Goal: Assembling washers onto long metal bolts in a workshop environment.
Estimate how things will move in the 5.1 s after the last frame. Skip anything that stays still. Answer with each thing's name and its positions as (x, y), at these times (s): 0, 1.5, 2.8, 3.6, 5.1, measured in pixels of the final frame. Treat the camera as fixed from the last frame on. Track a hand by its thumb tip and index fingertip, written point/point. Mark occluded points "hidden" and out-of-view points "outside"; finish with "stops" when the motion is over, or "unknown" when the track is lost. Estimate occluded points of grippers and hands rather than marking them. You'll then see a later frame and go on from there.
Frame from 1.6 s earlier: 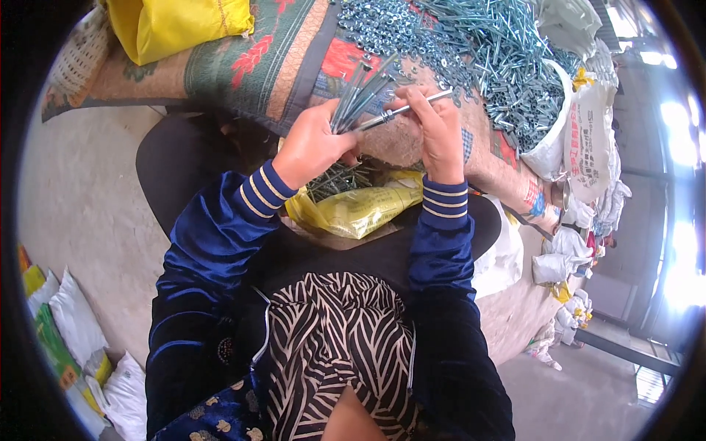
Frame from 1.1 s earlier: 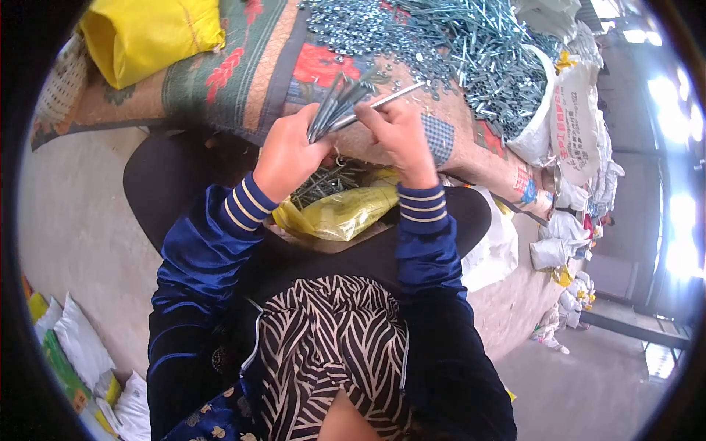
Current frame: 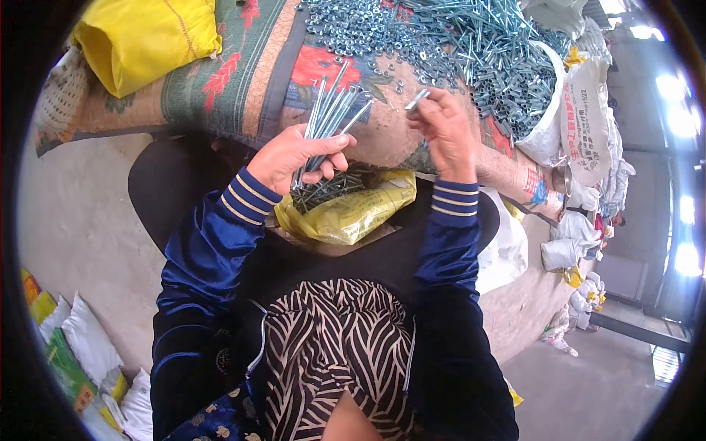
bunch of long metal bolts: (324, 119) (306, 112) (298, 104) (313, 106) (308, 97)
long metal bolt: (347, 127) (335, 122) (329, 109) (344, 128) (370, 105)
short metal sleeve: (417, 100) (314, 147) (310, 137) (316, 151) (344, 116)
left hand: (344, 139)/(348, 143) (329, 122)/(330, 129) (330, 116)/(327, 118) (339, 127)/(337, 128) (336, 123)/(333, 125)
right hand: (427, 102)/(424, 92) (447, 100)/(454, 99) (380, 74)/(381, 65) (380, 103)/(382, 97) (380, 103)/(382, 104)

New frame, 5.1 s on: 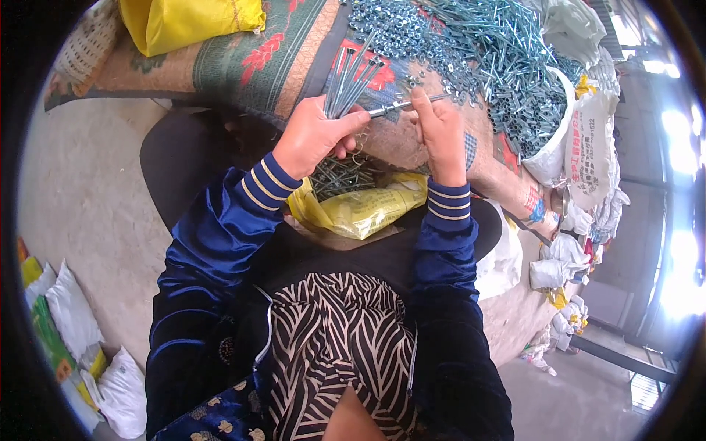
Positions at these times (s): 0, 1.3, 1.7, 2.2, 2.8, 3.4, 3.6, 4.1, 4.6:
bunch of long metal bolts: (344, 88) (350, 96) (342, 105) (354, 110) (355, 115) (345, 107) (335, 99) stops
long metal bolt: (399, 106) (385, 154) hidden hidden hidden hidden hidden hidden hidden
long metal bolt: hidden hidden hidden hidden (381, 121) (380, 120) (372, 110) (364, 102) (367, 100)
short metal sleeve: (376, 112) (379, 164) hidden hidden hidden hidden hidden hidden hidden
short metal sleeve: hidden hidden hidden hidden (447, 97) (356, 139) (347, 133) stops
left hand: (369, 118)/(364, 120) (368, 116)/(366, 131) (364, 105)/(378, 125) (367, 115)/(376, 123) (376, 135)/(376, 141) (367, 116)/(369, 129) (360, 109)/(360, 124) (353, 104)/(357, 119) (352, 107)/(356, 117)
right hand: (408, 105)/(408, 107) (395, 129)/(402, 122) (462, 92)/(459, 89) (486, 97)/(493, 91) (453, 99)/(452, 91) (392, 127)/(390, 120) (490, 116)/(486, 100) (506, 336)/(508, 288) (509, 339)/(470, 264)

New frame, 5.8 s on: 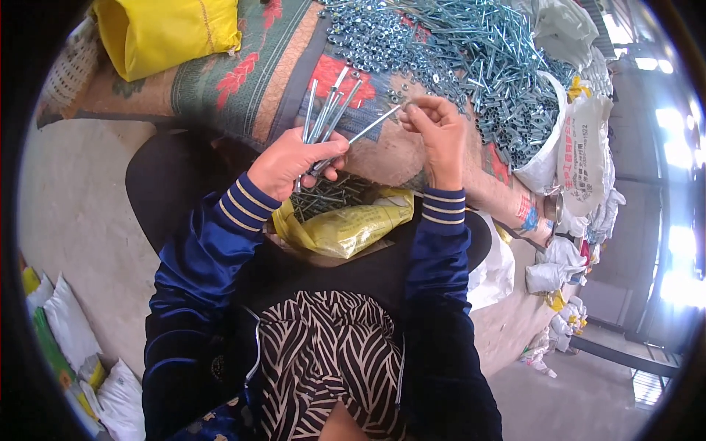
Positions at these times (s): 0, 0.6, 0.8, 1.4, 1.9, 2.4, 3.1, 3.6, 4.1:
bunch of long metal bolts: (323, 119) (314, 113) (318, 111) (325, 105) (325, 112) (328, 112) (332, 125) (345, 137) (347, 141)
long metal bolt: (359, 136) (351, 122) (353, 127) (372, 135) (389, 123) (388, 123) hidden hidden hidden
short metal sleeve: (324, 164) (323, 154) (323, 156) (341, 150) (360, 133) (359, 134) hidden hidden hidden
short metal sleeve: hidden hidden hidden hidden hidden hidden hidden (435, 113) (405, 130)
left hand: (346, 143)/(343, 146) (339, 131)/(337, 136) (341, 135)/(338, 140) (344, 126)/(343, 142) (348, 139)/(344, 142) (349, 140)/(345, 145) (344, 138)/(351, 148) (359, 163)/(362, 168) (358, 164)/(360, 173)
right hand: (414, 106)/(411, 105) (396, 93)/(402, 81) (410, 95)/(414, 89) (371, 128)/(375, 124) (400, 108)/(395, 106) (391, 117)/(389, 109) (479, 136)/(486, 144) (439, 121)/(434, 111) (401, 136)/(403, 132)

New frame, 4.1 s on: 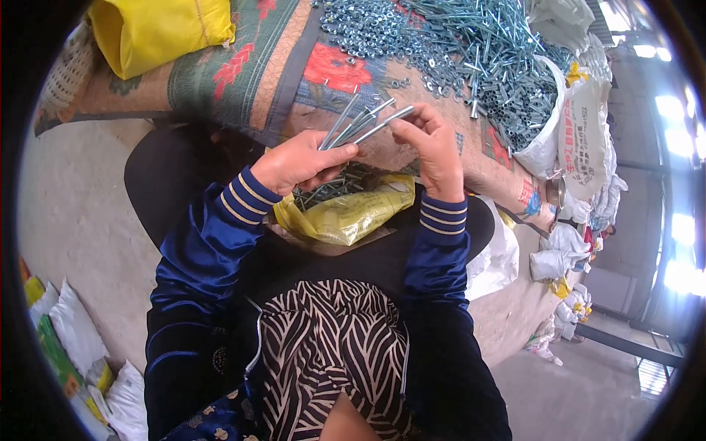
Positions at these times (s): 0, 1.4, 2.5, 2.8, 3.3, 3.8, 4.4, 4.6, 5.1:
bunch of long metal bolts: (344, 127) (312, 104) (318, 107) (321, 109) (318, 103) (310, 97) (276, 84) (278, 83) (307, 94)
long metal bolt: (373, 131) (343, 114) (349, 122) (354, 123) (350, 121) (347, 107) (314, 80) (317, 82) (345, 112)
short metal sleeve: (402, 114) (317, 142) (316, 149) (320, 151) (318, 150) (307, 136) (294, 118) (296, 119) (315, 140)
small metal washer: hidden hidden (416, 95) (396, 94) hidden hidden (313, 84) (315, 86) (341, 115)
left hand: (356, 149)/(359, 158) (336, 116)/(339, 125) (342, 122)/(339, 129) (345, 127)/(341, 135) (342, 121)/(345, 130) (334, 112)/(341, 123) (305, 89)/(313, 93) (307, 92)/(315, 96) (332, 112)/(337, 119)
right hand: (398, 119)/(400, 115) (452, 111)/(457, 109) (416, 95)/(415, 87) (406, 98)/(403, 87) (397, 91)/(397, 80) (390, 80)/(391, 68) (336, 42)/(341, 32) (350, 48)/(356, 42) (387, 76)/(388, 72)

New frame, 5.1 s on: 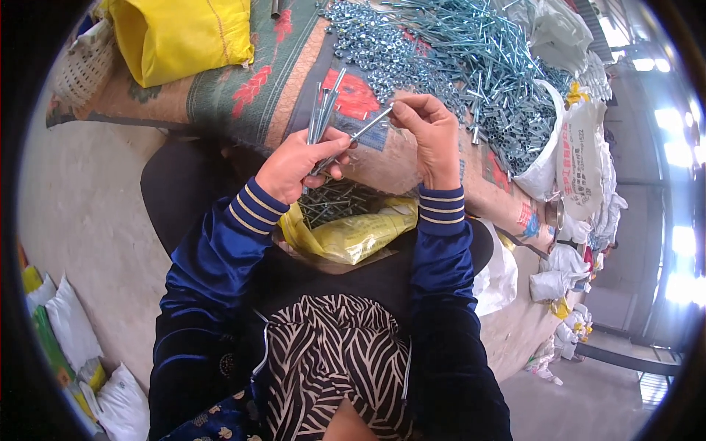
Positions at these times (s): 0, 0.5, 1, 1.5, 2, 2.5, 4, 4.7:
bunch of long metal bolts: (321, 118) (339, 130) (338, 125) (343, 129) (345, 140) (348, 145) (340, 143) (325, 139)
long metal bolt: (355, 137) (391, 129) (387, 132) (393, 133) hidden hidden hidden hidden
long metal bolt: hidden hidden hidden hidden hidden hidden (375, 151) (358, 132)
short metal sleeve: (327, 162) (370, 145) (361, 145) (365, 147) hidden hidden hidden hidden
short metal sleeve: hidden hidden hidden hidden hidden (407, 126) (346, 166) (333, 160)
small metal washer: (352, 140) (381, 138) (373, 139) hidden hidden hidden hidden hidden
left hand: (344, 137)/(347, 144) (357, 148)/(356, 164) (356, 155)/(350, 150) (360, 160)/(354, 156) (348, 145)/(352, 155) (353, 153)/(353, 158) (352, 151)/(359, 155) (345, 140)/(348, 145)
right hand: (396, 104)/(396, 101) (396, 114)/(386, 114) (407, 112)/(399, 118) (381, 128)/(380, 134) (473, 136)/(481, 136) (414, 131)/(408, 119) (371, 157)/(372, 146) (431, 128)/(433, 127)

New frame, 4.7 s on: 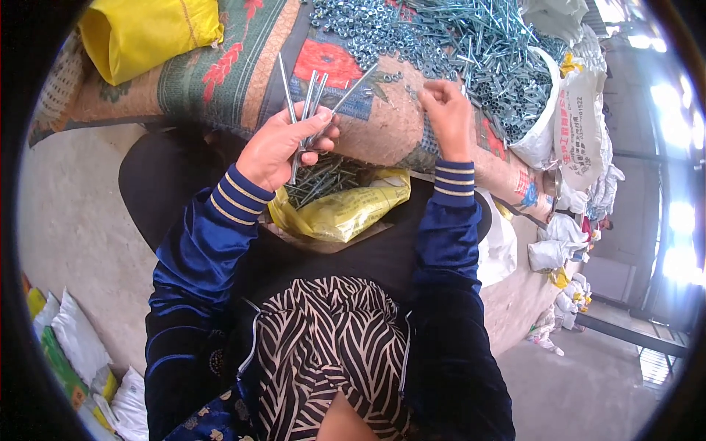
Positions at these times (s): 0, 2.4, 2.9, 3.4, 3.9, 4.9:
bunch of long metal bolts: (304, 112) (307, 102) (310, 104) (315, 104) (326, 108) (321, 104)
long metal bolt: (340, 103) (374, 99) (375, 102) (380, 102) hidden hidden
short metal sleeve: (314, 135) (344, 113) (347, 115) (351, 116) hidden hidden
left hand: (325, 112)/(330, 117) (333, 116)/(334, 118) (335, 120)/(335, 124) (338, 122)/(339, 127) (335, 123)/(340, 137) (335, 116)/(351, 123)
right hand: (420, 95)/(422, 94) (384, 89)/(381, 92) (385, 89)/(380, 90) (376, 100)/(372, 93) (466, 93)/(474, 92) (359, 124)/(366, 110)

